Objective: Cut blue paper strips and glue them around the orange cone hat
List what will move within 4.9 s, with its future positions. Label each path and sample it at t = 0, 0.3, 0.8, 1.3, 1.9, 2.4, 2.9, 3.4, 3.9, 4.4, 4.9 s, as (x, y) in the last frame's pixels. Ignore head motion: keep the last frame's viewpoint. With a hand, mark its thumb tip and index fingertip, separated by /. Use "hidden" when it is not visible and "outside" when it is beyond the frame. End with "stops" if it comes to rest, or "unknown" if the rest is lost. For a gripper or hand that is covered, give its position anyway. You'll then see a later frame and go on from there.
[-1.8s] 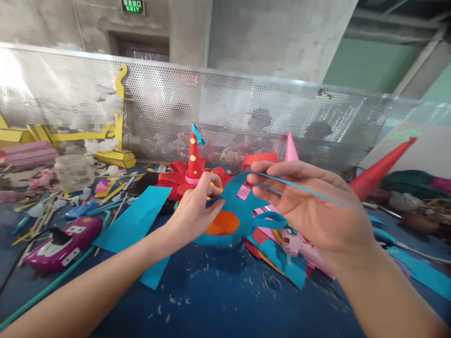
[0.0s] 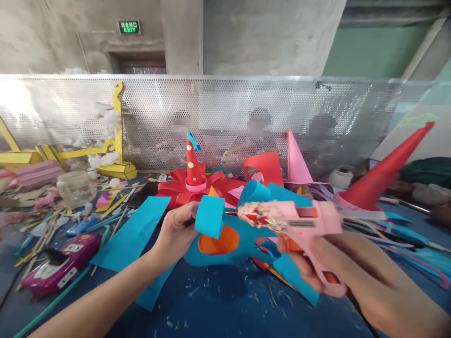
pink hot glue gun: (303, 225) (272, 219) (267, 217) (269, 217) (288, 221) (310, 244) (326, 260) (337, 271) stops
blue paper strip: (210, 216) (209, 217) (206, 218) (205, 215) (206, 216) (206, 213) (207, 212) (213, 199) (217, 191) (221, 193) (228, 199)
left hand: (212, 220)/(208, 230) (211, 219)/(207, 231) (207, 218)/(203, 229) (204, 219)/(205, 224) (203, 218)/(204, 225) (204, 218)/(203, 226) (207, 218)/(204, 222) (211, 217)/(200, 211) (213, 218)/(198, 211) (216, 216)/(201, 210) (219, 217)/(210, 210)
right hand: (298, 242)/(296, 271) (278, 235)/(280, 263) (274, 232)/(283, 261) (273, 236)/(281, 260) (293, 244)/(306, 270) unknown

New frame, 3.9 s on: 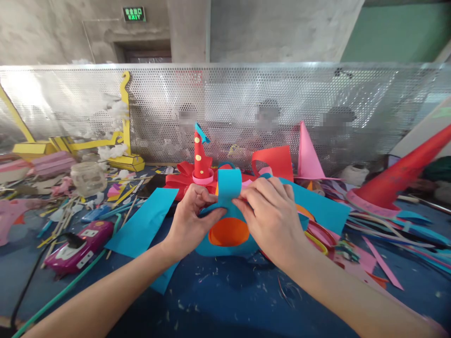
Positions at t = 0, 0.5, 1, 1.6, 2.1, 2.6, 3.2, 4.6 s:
orange cone hat with blue brim: (228, 226) (229, 226) (231, 229) (244, 242) (229, 200) (229, 220) (233, 229) (235, 225)
blue paper strip: (229, 184) (233, 186) (240, 192) (288, 211) (335, 208) (282, 282) stops
blue paper strip: (165, 278) (165, 278) (165, 278) (165, 278) (165, 278) (165, 278) (165, 278) (182, 243)
left hand: (224, 210)/(209, 203) (228, 208)/(212, 203) (231, 210)/(222, 203) (234, 248)/(225, 218) (223, 230)/(217, 231) (231, 283)/(226, 291) (230, 260)/(219, 204) (187, 241)/(187, 230)
right hand: (236, 196)/(240, 201) (240, 209)/(242, 186) (248, 207)/(241, 188) (265, 219)/(259, 218) (285, 204)/(287, 195) (293, 263)/(278, 265) (286, 237)/(270, 225) (291, 296)/(275, 285)

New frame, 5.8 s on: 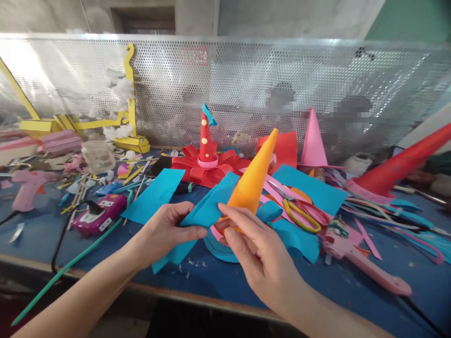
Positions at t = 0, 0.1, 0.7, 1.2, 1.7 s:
blue paper strip: (206, 214) (212, 224) (301, 294) (292, 302) (293, 311)
blue paper strip: (178, 244) (185, 228) (177, 228) stops
left hand: (209, 230)/(201, 231) (208, 216)/(203, 224) (205, 221)/(210, 218) (256, 289)/(255, 264) (278, 321)/(258, 268)
right hand: (228, 230)/(216, 206) (235, 222)/(223, 205) (300, 286)/(285, 277) (286, 284)/(269, 277) (337, 269)/(321, 256)

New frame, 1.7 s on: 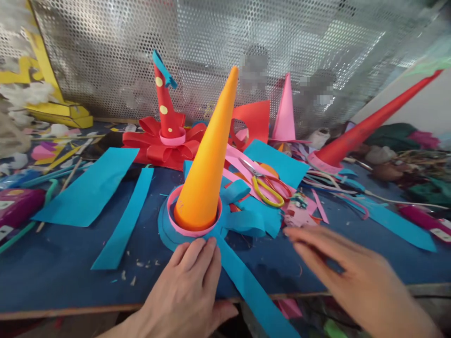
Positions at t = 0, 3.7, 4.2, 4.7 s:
pink hot glue gun: (302, 219) hidden hidden (331, 230)
blue paper strip: (252, 293) (135, 221) (137, 220) (135, 278)
left hand: (236, 306)/(222, 252) (161, 228)/(171, 215) (167, 229)/(170, 226) (190, 256)/(200, 243)

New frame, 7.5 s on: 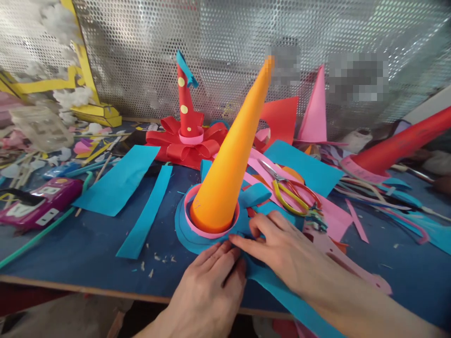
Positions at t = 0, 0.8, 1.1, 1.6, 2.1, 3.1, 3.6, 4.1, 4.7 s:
orange cone hat with blue brim: (222, 182) (222, 182) (222, 182) (204, 175) (199, 149) hidden (192, 147) stops
pink hot glue gun: (338, 255) (338, 255) (338, 255) (338, 255) (338, 255) (322, 245) hidden hidden (275, 179)
blue paper strip: (285, 296) (273, 297) (277, 304) (389, 276) hidden hidden (191, 167) (182, 182) (181, 182)
left hand: (240, 275)/(247, 266) (238, 270)/(243, 256) (234, 267)/(242, 260) (212, 242)/(237, 224) (211, 186)/(218, 175) unknown
right hand: (250, 243)/(231, 238) (245, 237)/(232, 238) (264, 254)/(236, 240) (262, 243)/(247, 241) unknown

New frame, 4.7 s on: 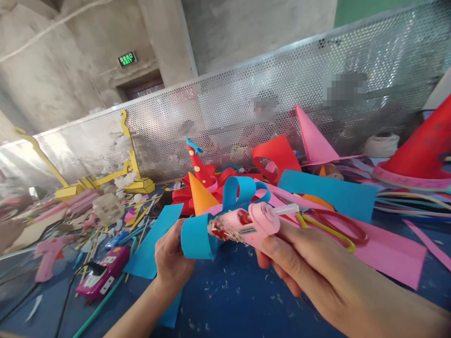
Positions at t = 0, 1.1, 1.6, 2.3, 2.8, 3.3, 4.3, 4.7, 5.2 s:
orange cone hat with blue brim: (204, 205) (207, 205) (212, 217) (211, 219) (210, 210) (211, 209) (240, 244) (234, 259) (246, 259)
pink hot glue gun: (250, 227) hidden hidden (388, 296) stops
blue paper strip: (197, 237) (199, 235) (194, 212) (202, 210) (215, 205) (224, 209) outside outside (310, 335)
left hand: (194, 233)/(198, 230) (197, 235)/(198, 236) (204, 227)/(196, 220) (209, 227)/(198, 217) (212, 226)/(202, 220) (218, 234)/(209, 218) outside/(239, 335) outside (223, 293)/(213, 215)

